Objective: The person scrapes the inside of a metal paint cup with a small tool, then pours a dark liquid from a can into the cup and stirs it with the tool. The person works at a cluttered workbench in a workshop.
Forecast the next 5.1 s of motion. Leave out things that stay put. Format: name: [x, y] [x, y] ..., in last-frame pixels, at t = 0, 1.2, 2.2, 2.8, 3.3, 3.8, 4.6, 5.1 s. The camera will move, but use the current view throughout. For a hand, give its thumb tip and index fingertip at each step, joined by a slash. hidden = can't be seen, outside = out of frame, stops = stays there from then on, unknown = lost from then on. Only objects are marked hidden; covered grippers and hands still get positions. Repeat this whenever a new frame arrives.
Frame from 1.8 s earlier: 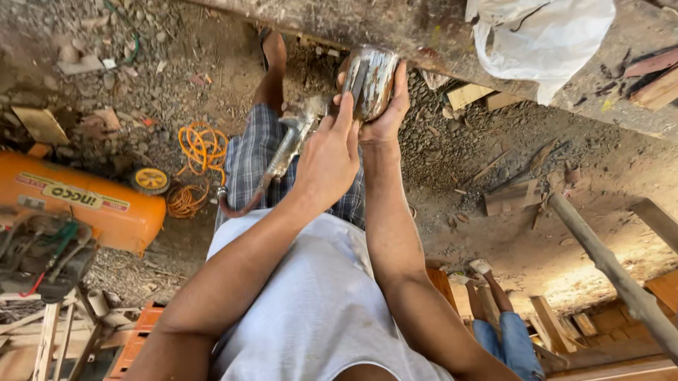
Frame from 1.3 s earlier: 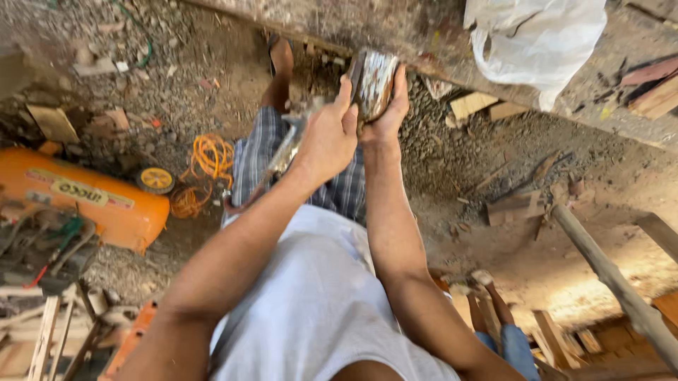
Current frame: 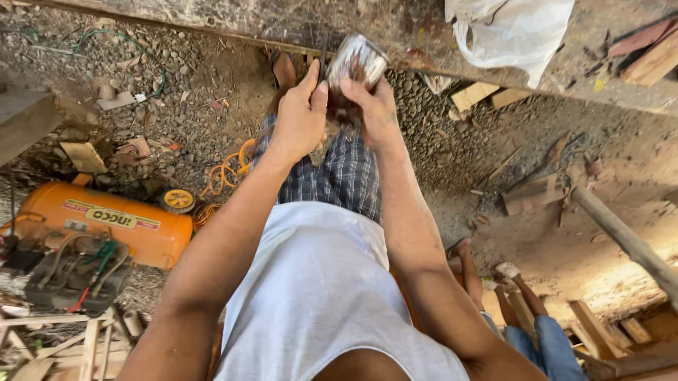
spray gun with metal paint cup: [354, 74] [363, 85] [360, 67] [368, 63] [334, 75] [297, 33] [310, 100] [353, 85]
small flat scraper blade: [323, 59] hidden [294, 62] [322, 21] outside outside outside [291, 42]
orange coiled air hose: [228, 173] [251, 192] [254, 160] [254, 156] [233, 198] [225, 174] [268, 134] [301, 147]
left hand: [322, 92]/[316, 65] [312, 56]/[329, 9] [275, 77]/[277, 48] [284, 47]/[294, 23] [319, 42]/[317, 38] [315, 57]/[306, 47] [322, 56]/[319, 56] [279, 9]/outside
right hand: [347, 86]/[348, 71] [335, 89]/[394, 72] [340, 94]/[396, 72] [336, 86]/[383, 58] [304, 100]/[348, 60] [288, 76]/[330, 21] [330, 136]/[328, 131] [389, 116]/[379, 135]

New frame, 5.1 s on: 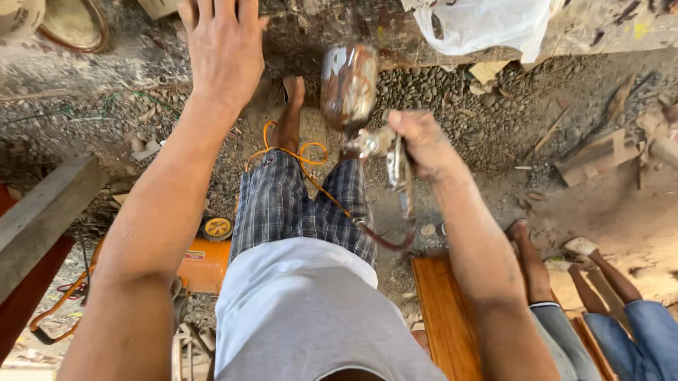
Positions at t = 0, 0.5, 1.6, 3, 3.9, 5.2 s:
spray gun with metal paint cup: [351, 93] [336, 97] [331, 99] [332, 102] [329, 106] [337, 89]
small flat scraper blade: [268, 59] [322, 93] [319, 99] [312, 87] [304, 92] [291, 68]
orange coiled air hose: [302, 161] [273, 133] [321, 158] [317, 159] [245, 158] [234, 137]
left hand: [266, 27]/outside [307, 154]/[307, 112] [311, 143]/[309, 109] [286, 120]/[295, 89] [298, 138]/[296, 107] [296, 107]/[282, 76]
right hand: [389, 122]/[385, 142] [370, 120]/[363, 135] [362, 118]/[358, 132] [367, 121]/[364, 135] [365, 123]/[365, 137] [370, 116]/[374, 130]

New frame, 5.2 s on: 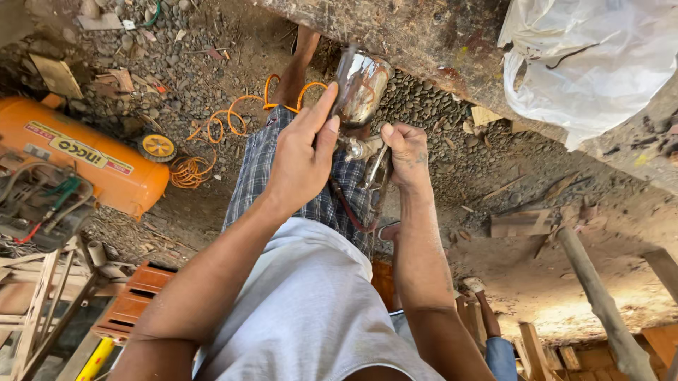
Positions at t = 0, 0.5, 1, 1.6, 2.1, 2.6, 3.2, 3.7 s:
spray gun with metal paint cup: [361, 95] [395, 146] [277, 207] [242, 284] [26, 290] [181, 205] outside [425, 334]
small flat scraper blade: [344, 72] hidden hidden [183, 82] stops
orange coiled air hose: [242, 114] [301, 153] [202, 177] [94, 273] outside [67, 324] [204, 335] [286, 238]
left hand: [340, 114]/[336, 79] [388, 69]/[401, 21] [193, 225]/[206, 215] outside outside outside outside outside
right hand: [388, 131]/[385, 144] [409, 202]/[406, 204] [331, 235]/[361, 205] outside/[301, 317] [152, 312]/[233, 270] [188, 288]/[245, 267] [216, 362]/[283, 331] [312, 253]/[356, 243]

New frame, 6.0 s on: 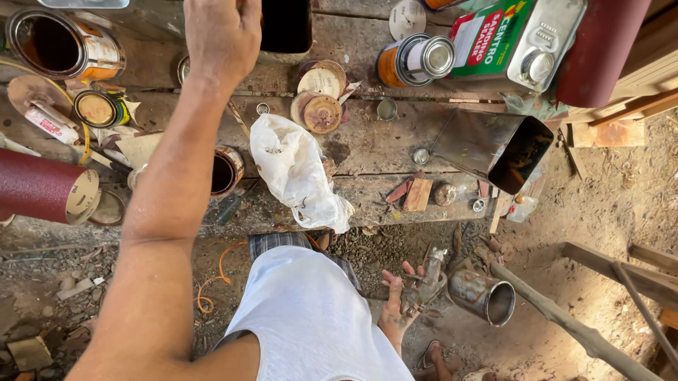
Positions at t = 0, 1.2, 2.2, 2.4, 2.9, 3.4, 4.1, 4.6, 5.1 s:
spray gun with metal paint cup: [477, 293] [411, 276] [439, 264] [440, 264] [434, 256] [433, 251] [434, 252] [439, 251] [439, 248]
open rectangular metal can: [282, 26] hidden [538, 357] [550, 366] [570, 352] [576, 349] [579, 354] [568, 343] [543, 341]
wooden stirring stick: hidden hidden outside outside [580, 373] [573, 366] [579, 369] [576, 358] [592, 353]
left hand: outside [333, 71]/[288, 25] [496, 359]/outside [502, 367]/outside [515, 361]/outside [515, 355]/[579, 371] [529, 361]/[579, 365] [518, 347]/[577, 358] [491, 345]/[581, 361]
right hand: [399, 279]/[415, 267] [341, 307]/[351, 297] [407, 291]/[409, 277] [408, 292]/[405, 279] [406, 288]/[413, 266] [404, 285]/[407, 266] [406, 287]/[411, 259] [408, 285]/[413, 262] [406, 283]/[407, 265]

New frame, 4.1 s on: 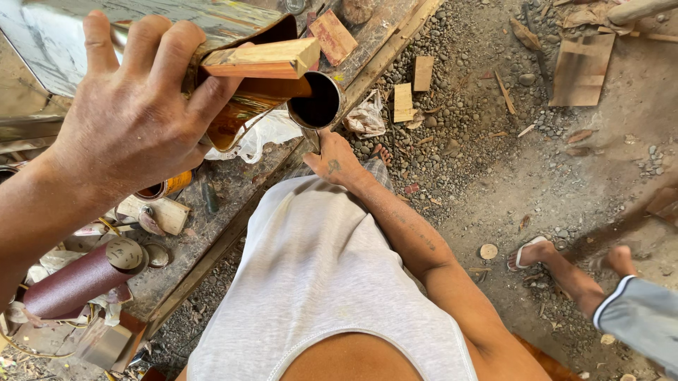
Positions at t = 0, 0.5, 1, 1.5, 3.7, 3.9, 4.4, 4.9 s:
spray gun with metal paint cup: [315, 103] [321, 98] [324, 95] [387, 109] [374, 8] [345, 26] [251, 175] [278, 133]
open rectangular metal can: [159, 53] [159, 55] [183, 77] [225, 58] hidden [210, 12] stops
wooden stirring stick: [260, 59] [260, 52] [179, 34] [142, 95] hidden [163, 19] stops
round stained metal cup lid: [358, 10] [358, 10] [358, 10] [358, 10] [358, 10] [358, 10] [358, 10] [317, 49]
orange coiled air hose: hidden hidden hidden hidden [270, 200] [262, 206] [249, 270] [242, 262]
left hand: [222, 108]/[231, 58] [215, 106]/[233, 53] [214, 129]/[206, 54] [248, 99]/[164, 64] [343, 85]/[323, 70] [329, 86]/[296, 73] [264, 201]/[250, 198] [277, 175]/[251, 167]
right hand: [309, 155]/[313, 128] [314, 151]/[318, 129] [317, 152]/[322, 136] [346, 154]/[348, 146] [340, 106]/[338, 93] [335, 114]/[334, 85] [295, 88]/[274, 58] [263, 88]/[242, 46]

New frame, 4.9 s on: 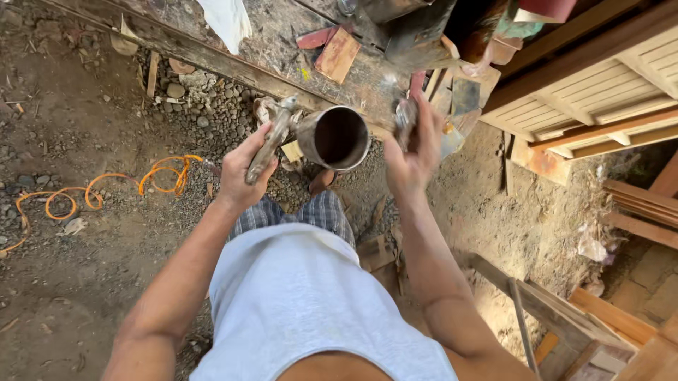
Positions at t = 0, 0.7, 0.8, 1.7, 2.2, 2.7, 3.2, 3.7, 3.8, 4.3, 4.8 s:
spray gun with metal paint cup: [328, 138] [418, 164] [416, 167] [454, 220] [451, 211] [439, 193] [432, 180] [434, 205] [430, 207] [407, 196] [398, 196]
round stained metal cup lid: [405, 123] [456, 244] [458, 242] [386, 185] hidden hidden hidden [378, 180] [374, 180] [361, 177] [349, 174]
orange coiled air hose: [127, 182] [171, 216] [172, 222] [320, 207] [250, 281] [242, 272] [242, 283] [243, 295] [236, 283] [241, 250] [245, 224]
left hand: [277, 153]/[268, 118] [350, 160]/[364, 128] [350, 162]/[368, 130] [393, 208]/[422, 181] [442, 261]/[455, 251] [455, 249]/[460, 246] [481, 287]/[478, 273] [424, 135]/[395, 145] [387, 92]/[359, 106] [437, 221]/[429, 207] [438, 183]/[426, 179]
right hand: [385, 126]/[417, 86] [463, 257]/[477, 243] [463, 251]/[463, 237] [437, 191]/[409, 169] [437, 194]/[431, 165] [411, 186]/[420, 159] [408, 175]/[407, 159] [426, 190]/[411, 176] [422, 183]/[403, 173] [404, 174]/[381, 173] [394, 167]/[376, 169]

